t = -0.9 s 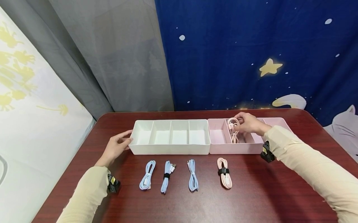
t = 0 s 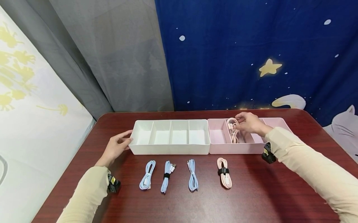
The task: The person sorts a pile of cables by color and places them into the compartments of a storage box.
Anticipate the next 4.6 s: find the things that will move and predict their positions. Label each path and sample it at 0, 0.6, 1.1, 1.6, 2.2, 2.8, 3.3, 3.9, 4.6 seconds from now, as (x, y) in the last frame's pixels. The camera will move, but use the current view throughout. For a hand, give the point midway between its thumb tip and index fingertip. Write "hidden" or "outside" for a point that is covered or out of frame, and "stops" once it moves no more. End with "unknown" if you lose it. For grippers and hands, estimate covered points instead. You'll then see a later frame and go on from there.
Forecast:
right hand: (232, 123) (234, 122) (234, 123) (235, 123) (233, 128) (231, 135) (228, 147) (228, 158) (225, 164)

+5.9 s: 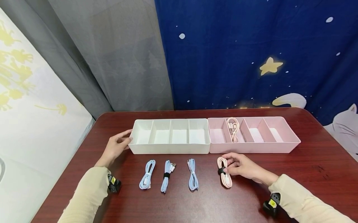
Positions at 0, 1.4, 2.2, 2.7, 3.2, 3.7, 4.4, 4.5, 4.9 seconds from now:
pink cable with black strap: (224, 172) (226, 173) (226, 172) (227, 171) (227, 171) (227, 170) (226, 165) (226, 164) (225, 160)
right hand: (220, 166) (221, 167) (222, 166) (222, 165) (223, 164) (222, 163) (221, 158) (220, 157) (219, 153)

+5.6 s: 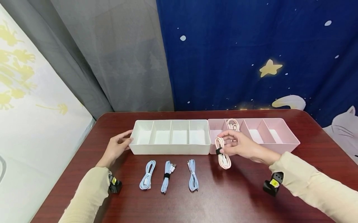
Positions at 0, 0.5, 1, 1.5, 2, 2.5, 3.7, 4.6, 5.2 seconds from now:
pink cable with black strap: (223, 152) (223, 146) (222, 141) (222, 136) (221, 134) (221, 130) (216, 130) (214, 132) (214, 134)
right hand: (217, 145) (217, 139) (217, 134) (217, 131) (216, 128) (215, 124) (211, 124) (209, 128) (209, 129)

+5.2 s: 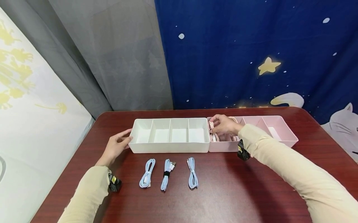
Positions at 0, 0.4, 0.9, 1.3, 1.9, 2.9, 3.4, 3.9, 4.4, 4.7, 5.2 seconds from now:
right hand: (208, 128) (207, 128) (207, 129) (207, 129) (207, 128) (208, 130) (209, 133) (210, 133) (206, 139) (203, 145) (197, 154)

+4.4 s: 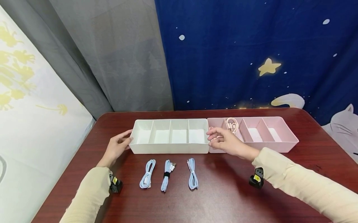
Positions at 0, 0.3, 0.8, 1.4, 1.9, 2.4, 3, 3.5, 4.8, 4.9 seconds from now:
right hand: (206, 140) (203, 145) (197, 155) (193, 165) (191, 168) stops

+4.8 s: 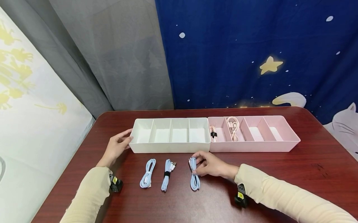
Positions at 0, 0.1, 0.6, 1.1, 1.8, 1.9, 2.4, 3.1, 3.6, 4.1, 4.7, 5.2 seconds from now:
coiled light blue cable: (194, 174) (194, 174) (195, 174) (196, 174) (196, 175) (196, 174) (198, 170) (200, 167) (200, 164) (202, 160) (201, 151) (201, 144)
right hand: (190, 167) (190, 167) (190, 167) (191, 168) (191, 168) (191, 168) (193, 163) (194, 160) (194, 156) (195, 152) (196, 143) (196, 137)

